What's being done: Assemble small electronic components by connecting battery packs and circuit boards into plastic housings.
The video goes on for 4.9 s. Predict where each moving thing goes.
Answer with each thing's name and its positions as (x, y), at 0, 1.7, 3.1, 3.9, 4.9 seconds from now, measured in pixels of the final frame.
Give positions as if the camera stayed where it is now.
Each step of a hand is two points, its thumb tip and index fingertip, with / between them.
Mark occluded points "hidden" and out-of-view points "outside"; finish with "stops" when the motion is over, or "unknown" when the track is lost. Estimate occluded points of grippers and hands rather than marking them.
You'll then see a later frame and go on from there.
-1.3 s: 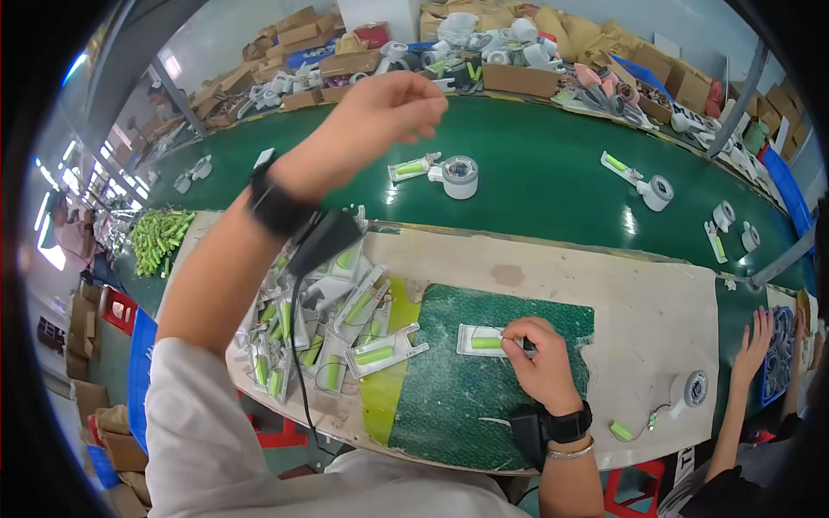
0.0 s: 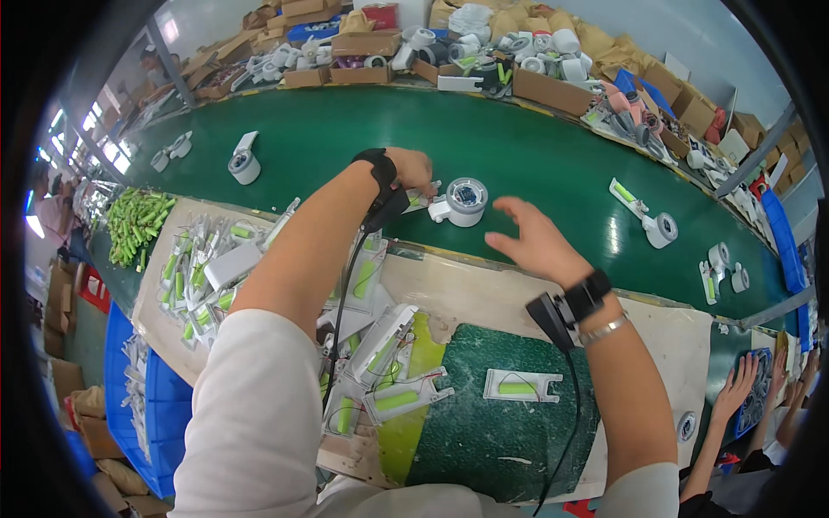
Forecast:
white fan head with wired battery handle: (460, 202) (538, 375) (522, 468) (628, 468) (654, 510)
left hand: (432, 197)/(418, 192) (477, 378)/(506, 378) (467, 451)/(470, 429) (510, 463)/(529, 418) (545, 475)/(559, 422)
right hand: (491, 239)/(500, 206) (592, 424)/(657, 347) (613, 511)/(637, 516) (638, 498)/(683, 469) (639, 508)/(730, 471)

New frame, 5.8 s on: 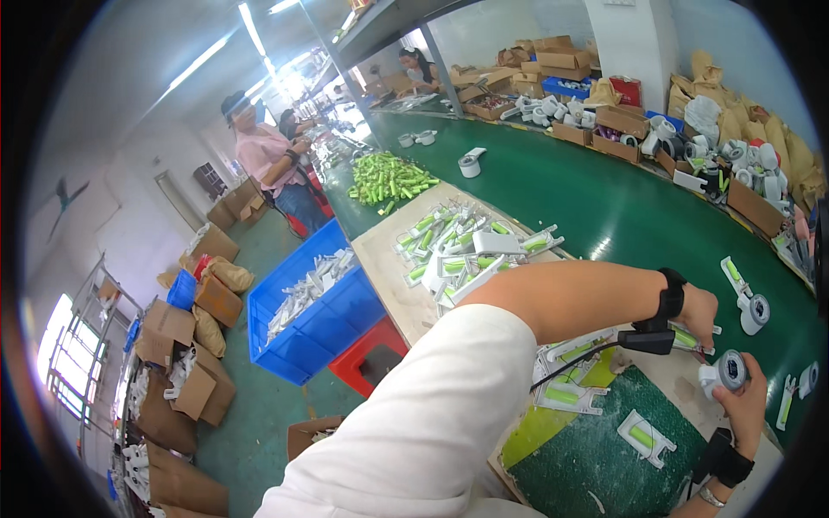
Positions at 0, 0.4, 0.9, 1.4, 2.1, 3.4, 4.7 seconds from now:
white fan head with wired battery handle: (725, 372) (710, 340) (663, 257) (637, 238) (594, 211) stops
white fan head with wired battery handle: (749, 304) (749, 304) (741, 297) (745, 296) (762, 391) (714, 428) (651, 447)
left hand: (705, 350)/(692, 336) (687, 343)/(684, 322) (639, 233)/(632, 223) (712, 280)/(737, 250) (732, 332)/(726, 354) (656, 372)/(675, 375) (568, 414)/(590, 419)
right hand: (720, 398)/(742, 357) (714, 369)/(729, 333) (742, 321)/(751, 312) (741, 313)/(758, 279) (755, 419)/(802, 358) (694, 454)/(762, 395) (698, 488)/(718, 496)

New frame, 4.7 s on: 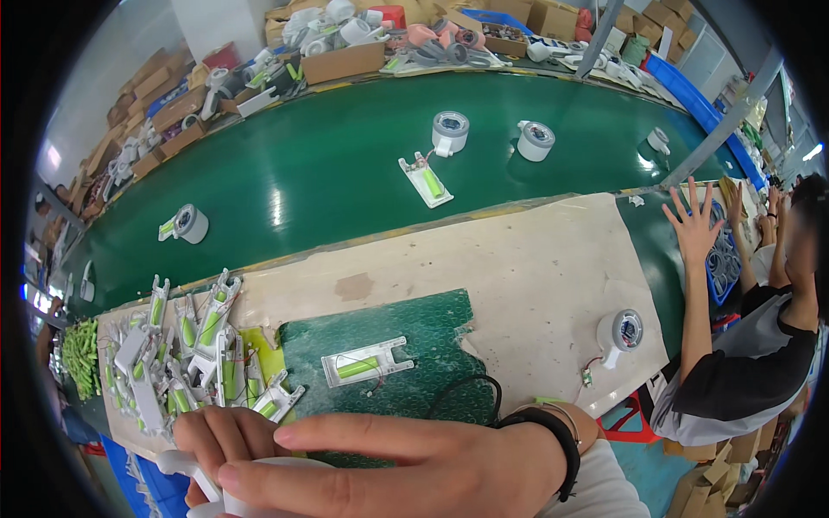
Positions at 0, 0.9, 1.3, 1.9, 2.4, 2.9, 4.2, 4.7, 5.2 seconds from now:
white fan head with wired battery handle: (246, 490) (281, 433) (323, 363) (319, 313) (329, 301) (325, 298) (330, 303) (335, 300) (338, 299)
left hand: (204, 494)/(229, 473) (197, 419)/(243, 375) (220, 352)/(268, 320) (274, 371)/(251, 369) (304, 372)/(265, 358) (263, 350)/(285, 315) (263, 330)/(296, 317) (275, 317)/(298, 310) (285, 314)/(306, 310)
right hand: outside (317, 443)/(281, 441) (352, 388)/(302, 274) (383, 295)/(339, 233) (384, 289)/(347, 207) (380, 288)/(354, 198) (384, 300)/(356, 197) (391, 298)/(356, 207) (392, 299)/(352, 208)

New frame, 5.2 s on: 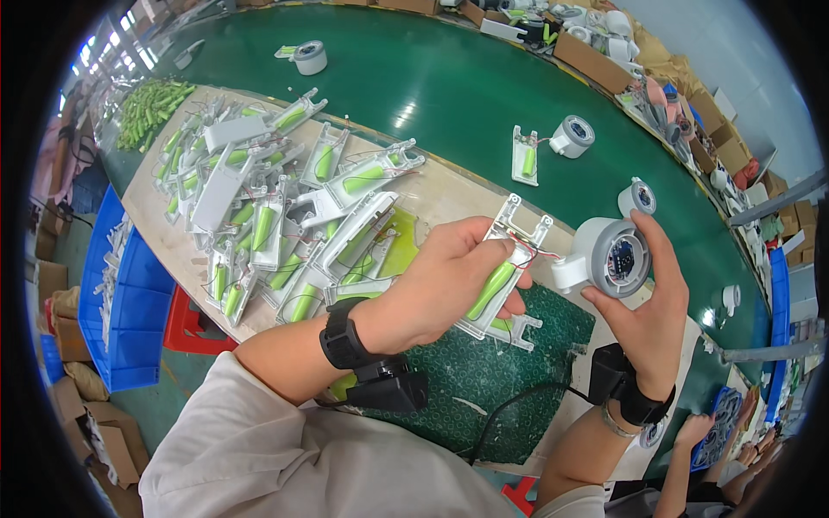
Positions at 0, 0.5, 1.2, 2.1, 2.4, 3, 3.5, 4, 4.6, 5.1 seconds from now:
white fan head with wired battery handle: (567, 265) (564, 266) (551, 267) (540, 258) (387, 240) (94, 156) (120, 152) (114, 160) (116, 168) (119, 159)
left hand: (512, 240)/(527, 250) (510, 240)/(527, 250) (507, 241)/(523, 253) (509, 226)/(532, 260) (345, 166)/(420, 243) (83, 150)/(92, 136) (104, 148)/(112, 139) (101, 158)/(107, 150) (102, 167)/(107, 160) (105, 156)/(109, 150)
right hand: (592, 293)/(635, 218) (590, 296)/(632, 217) (574, 299)/(609, 220) (557, 297)/(604, 209) (584, 341)/(645, 209) (626, 337)/(637, 290) (607, 377)/(616, 354) (622, 379)/(631, 356) (604, 382)/(616, 359) (602, 386)/(612, 363)

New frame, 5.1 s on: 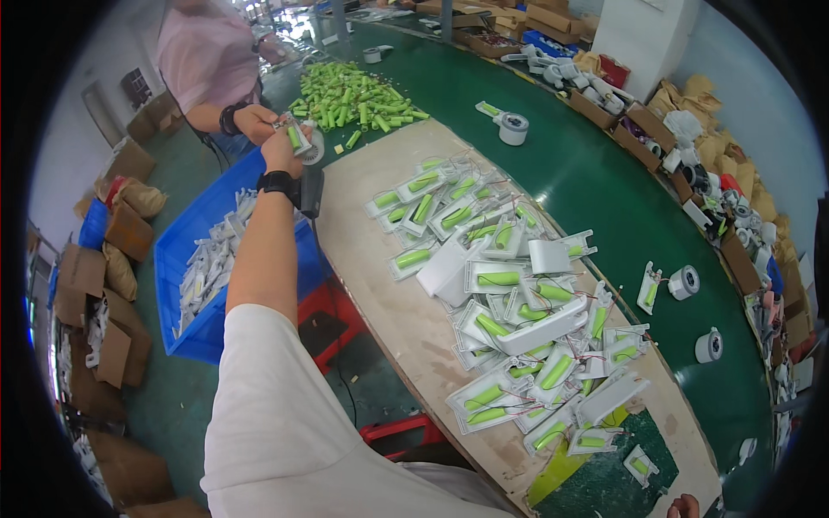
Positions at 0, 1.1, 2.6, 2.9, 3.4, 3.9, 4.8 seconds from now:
white fan head with wired battery handle: (670, 285) (670, 285) (670, 285) (670, 285) (610, 232) (619, 227) (695, 266)
left hand: (288, 126)/(294, 122) (307, 81)/(286, 77) (659, 171)/(648, 156) (601, 235)/(597, 218) (608, 236)/(587, 216) (630, 227)/(622, 216) (777, 258)/(773, 242)
right hand: (676, 509)/(683, 497) outside outside outside outside outside outside

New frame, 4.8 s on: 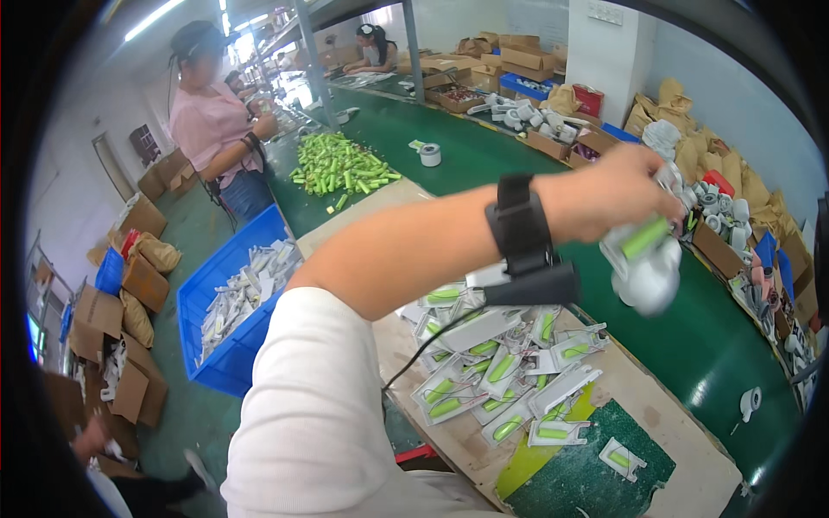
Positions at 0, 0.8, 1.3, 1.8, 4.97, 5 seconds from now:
white fan head with wired battery handle: (644, 259) (605, 477) (609, 483) (618, 494) outside outside
left hand: (681, 214)/(679, 203) (604, 472)/(603, 467) (580, 471)/(589, 454) (561, 461)/(579, 456) (448, 489)/(496, 485) (445, 486)/(494, 483)
right hand: outside/(637, 517) (626, 513)/(657, 466) (595, 510)/(665, 472) (598, 507)/(670, 472) outside outside

